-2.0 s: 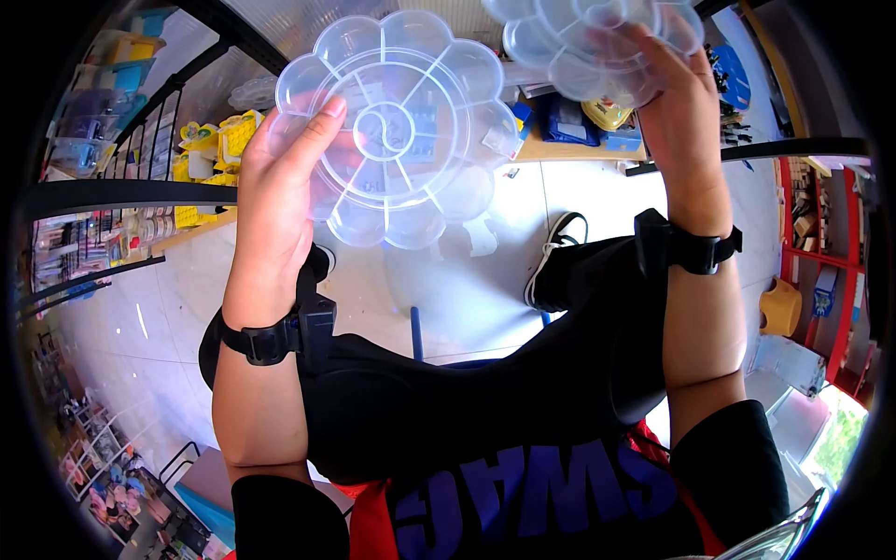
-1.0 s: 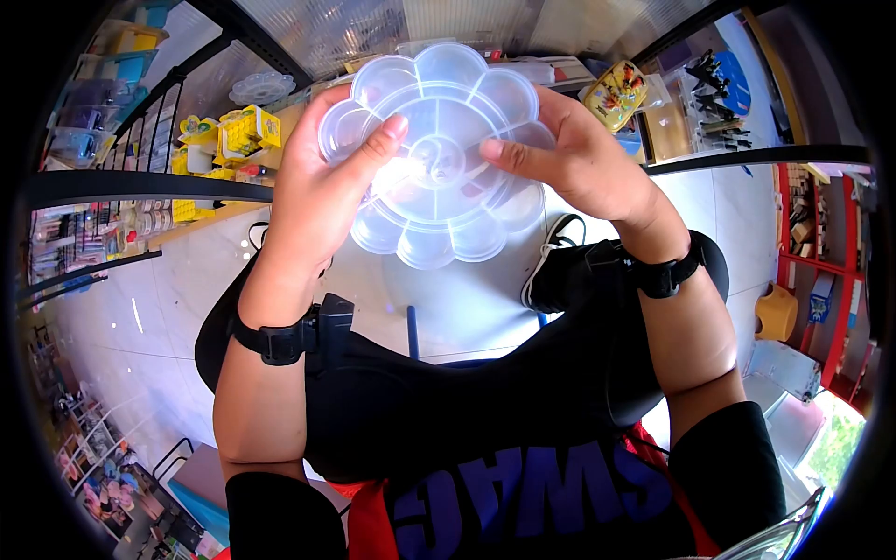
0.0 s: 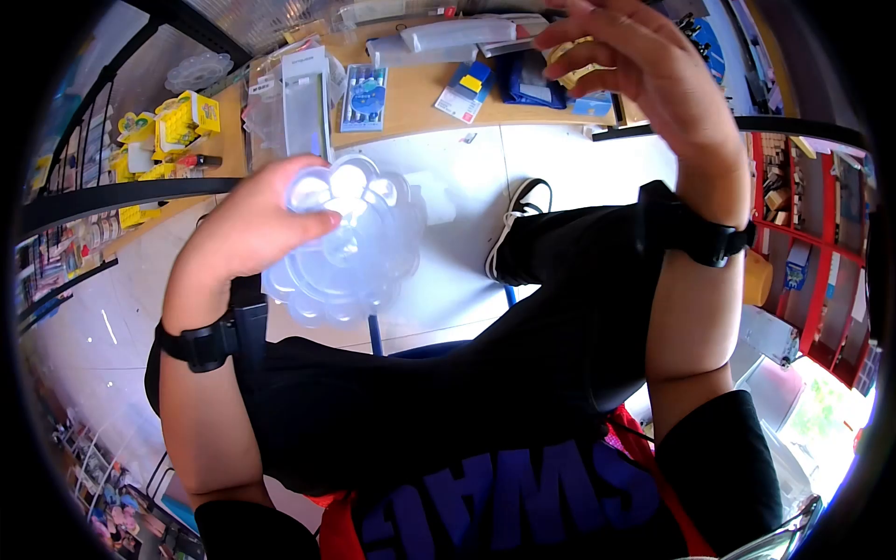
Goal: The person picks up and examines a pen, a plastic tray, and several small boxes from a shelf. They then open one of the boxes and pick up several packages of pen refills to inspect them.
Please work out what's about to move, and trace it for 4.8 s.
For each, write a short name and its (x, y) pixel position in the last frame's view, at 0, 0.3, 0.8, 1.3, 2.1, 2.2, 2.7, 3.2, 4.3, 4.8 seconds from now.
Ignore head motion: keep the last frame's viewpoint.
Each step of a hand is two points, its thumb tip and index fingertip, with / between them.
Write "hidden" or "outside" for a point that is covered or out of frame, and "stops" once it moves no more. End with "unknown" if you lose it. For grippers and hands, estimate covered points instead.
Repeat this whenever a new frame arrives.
clear flower-shaped compartment tray: (343, 241) (365, 250) (443, 211) (428, 178) (409, 92) (407, 102) (434, 102) (497, 106) stops
clear flower-shaped tray lid: (343, 235) (366, 244) (442, 205) (427, 175) (409, 91) (407, 100) (434, 99) (497, 103) stops
left hand: (335, 212)/(325, 177) (358, 227)/(356, 195) (417, 189)/(417, 146) (400, 212)/(379, 141) (427, 287)/(434, 234) (421, 251)/(426, 227) (403, 252)/(396, 243) unknown
right hand: (580, 4)/(556, 13) (608, 23)/(597, 36) (492, 195)/(504, 154) (440, 172)/(445, 177) (423, 107)/(420, 114) (417, 107)/(432, 112) unknown

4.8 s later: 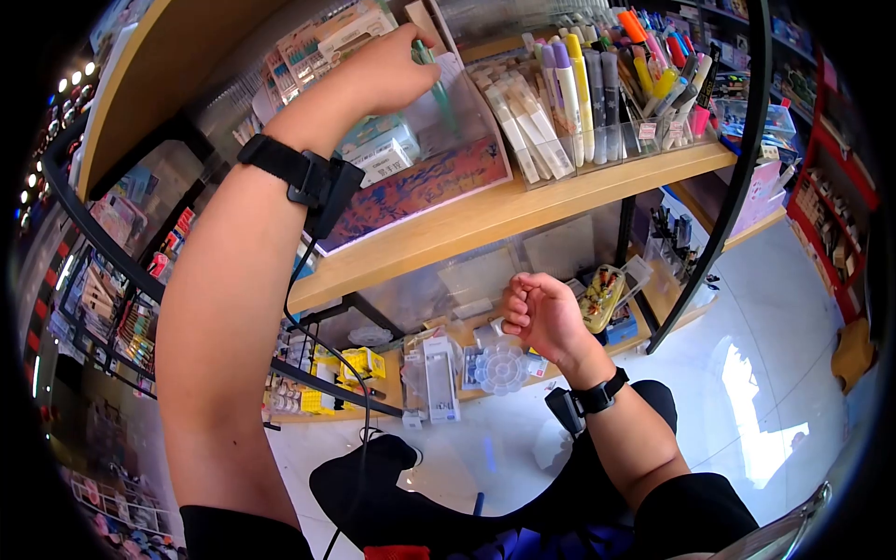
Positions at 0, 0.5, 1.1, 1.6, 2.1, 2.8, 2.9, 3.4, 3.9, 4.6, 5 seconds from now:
white pen refill box: (381, 154) (381, 154) (384, 150) (367, 145) (304, 110) (466, 328) (474, 329) (475, 320) (477, 318) (496, 345) (484, 343)
blue-topped window box: (370, 134) (370, 134) (378, 128) (367, 112) (292, 75) (459, 292) (461, 286) (470, 284) (471, 283) (471, 303) (453, 308)
green-topped window box: hidden hidden hidden hidden (377, 148) (377, 148) (377, 148) (393, 135) (385, 139) (385, 314) (415, 325)
left hand: (433, 63)/(424, 39) (381, 137)/(373, 113) (369, 165)/(366, 117) (351, 141)/(347, 91) (277, 125)/(270, 60) (451, 329)/(457, 269) (447, 277)/(450, 220) (385, 139)/(381, 86) (371, 136)/(368, 92) (385, 317)/(377, 260) (428, 314)/(432, 277)
right hand: (524, 272)/(522, 289) (529, 269)/(526, 287) (526, 269)/(529, 289) (527, 269)/(532, 290) (513, 293)/(512, 297) (457, 363)/(456, 292) (461, 351)/(462, 286) (468, 343)/(470, 286) (470, 336)/(472, 285) (490, 363)/(473, 299) (475, 359)/(466, 294)

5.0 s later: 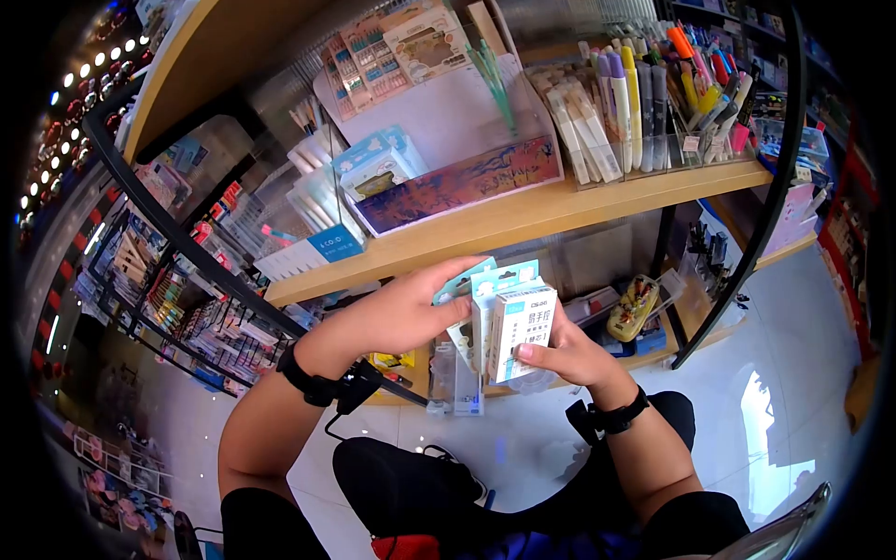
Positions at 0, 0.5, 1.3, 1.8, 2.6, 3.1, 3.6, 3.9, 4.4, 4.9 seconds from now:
white pen refill box: (524, 333) (537, 329) (536, 339) (566, 301) (569, 306) (544, 313) (507, 361) (508, 417) (535, 451) (530, 449)
blue-topped window box: (498, 297) (516, 296) (515, 305) (541, 290) (547, 303) (523, 311) (487, 349) (498, 422) (527, 449) (513, 444)
green-topped window box: (463, 308) (478, 306) (473, 314) (514, 293) (520, 305) (500, 313) (477, 364) (492, 424) (521, 451) (508, 443)
blue-topped window box with bead chain: (374, 169) (383, 162) (415, 322) (434, 317) (440, 346) (448, 358) (405, 350) (396, 351) (381, 354) (402, 348)
left hand: (477, 298)/(482, 264) (369, 174)/(368, 129) (409, 327)/(397, 285) (416, 313)/(411, 283) (409, 342)/(408, 304) (420, 351)/(431, 323) (388, 345)/(404, 329) (388, 345)/(401, 331) (388, 341)/(404, 333) (397, 342)/(411, 335)
right hand: (517, 345)/(511, 284) (532, 343)/(510, 303) (530, 353)/(507, 307) (582, 307)/(534, 276) (590, 303)/(532, 277) (574, 313)/(529, 293) (520, 371)/(517, 354) (516, 430)/(520, 422) (539, 458)/(544, 442) (467, 375)/(468, 375)

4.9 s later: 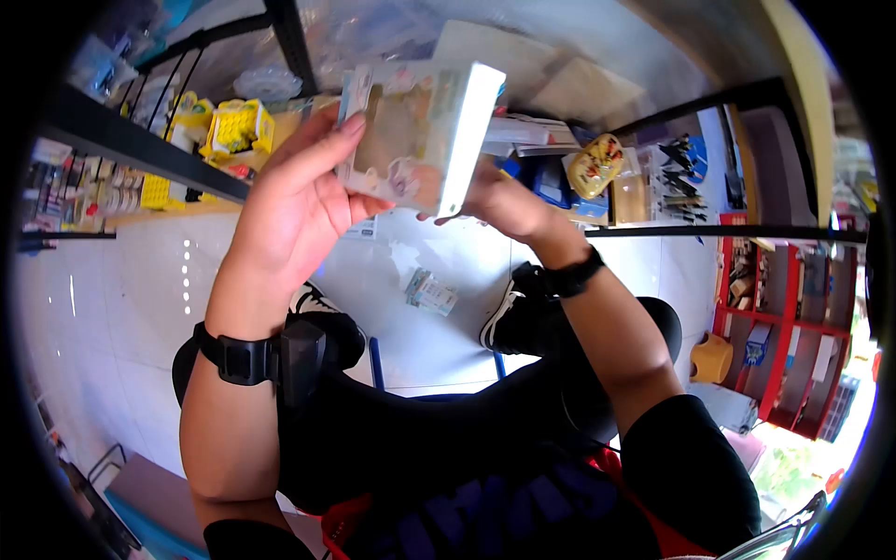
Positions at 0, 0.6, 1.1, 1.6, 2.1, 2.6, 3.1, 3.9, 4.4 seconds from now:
blue-topped window box with bead chain: (420, 136) (520, 221) (526, 215) (525, 229) (519, 269) (544, 306) (545, 344) (538, 375) (513, 386)
left hand: (356, 107)/(385, 92) (477, 173)/(498, 150) (488, 201)/(522, 210) (484, 198)/(519, 216) (500, 214)/(534, 221) (528, 254)/(556, 240) (542, 290)/(568, 277) (551, 313)/(591, 309) (544, 320)/(590, 318)
right hand: (434, 196)/(419, 191) (591, 204)/(589, 174) (600, 209)/(603, 190) (611, 212)/(609, 191) (622, 267)/(616, 234) (630, 306)/(639, 293) (618, 385)/(646, 343) (613, 393)/(612, 415) (570, 435)/(596, 383)

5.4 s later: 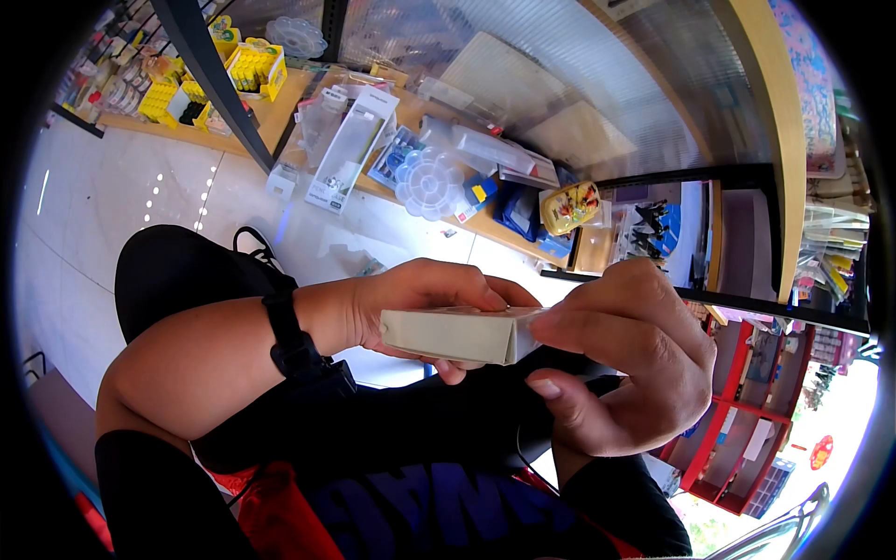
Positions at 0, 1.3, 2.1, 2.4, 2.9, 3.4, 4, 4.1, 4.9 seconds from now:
blue-topped window box with bead chain: (456, 335) (498, 263) (479, 175) (466, 160) (387, 178) (371, 174) (386, 185) stops
left hand: (495, 290)/(539, 312) (499, 211)/(501, 225) (449, 129)/(480, 139) (447, 135)/(469, 127) (407, 152)/(418, 140) (346, 159)/(369, 152) (372, 182)/(388, 170) (373, 184)/(388, 171) (352, 180)/(363, 165)
right hand: (506, 391)/(552, 322) (511, 255)/(508, 162) (506, 250)/(529, 175) (482, 245)/(519, 138) (393, 256)/(395, 236) (372, 298)/(397, 266) (375, 309)/(380, 295) (376, 311)/(381, 293) (390, 273)/(392, 273)

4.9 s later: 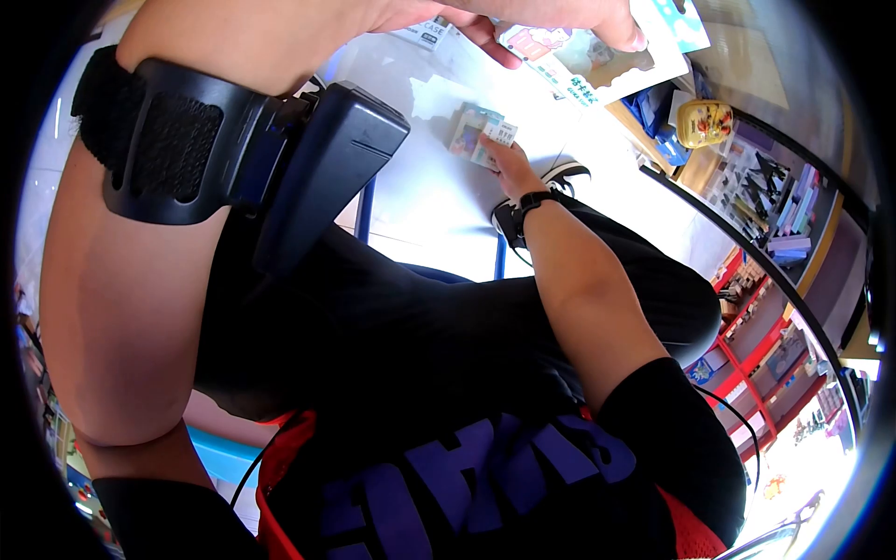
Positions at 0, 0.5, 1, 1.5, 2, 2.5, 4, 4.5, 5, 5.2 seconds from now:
white pen refill box: (494, 146) (500, 149) (664, 142) (789, 293) (563, 176) (516, 151) hidden hidden hidden hidden
blue-topped window box with bead chain: (608, 48) (606, 50) (610, 43) (607, 76) (556, 55) (568, 71) hidden hidden hidden hidden
left hand: (554, 8)/outside (591, 24)/outside (636, 46)/(607, 15) (657, 69)/(626, 37) (563, 52)/(568, 28) (557, 57)/(546, 43) (554, 76)/(541, 57) (554, 77)/(541, 57) (549, 75)/(535, 57) (550, 94)/(542, 73)
right hand: (483, 130)/(483, 129) (488, 138)/(499, 139) (579, 88)/(577, 80) (707, 121)/(683, 98) (546, 151)/(553, 146) (515, 142)/(527, 136) (488, 150)/(489, 148) (482, 151)/(485, 151) (481, 151)/(502, 164) (483, 152)/(499, 156)

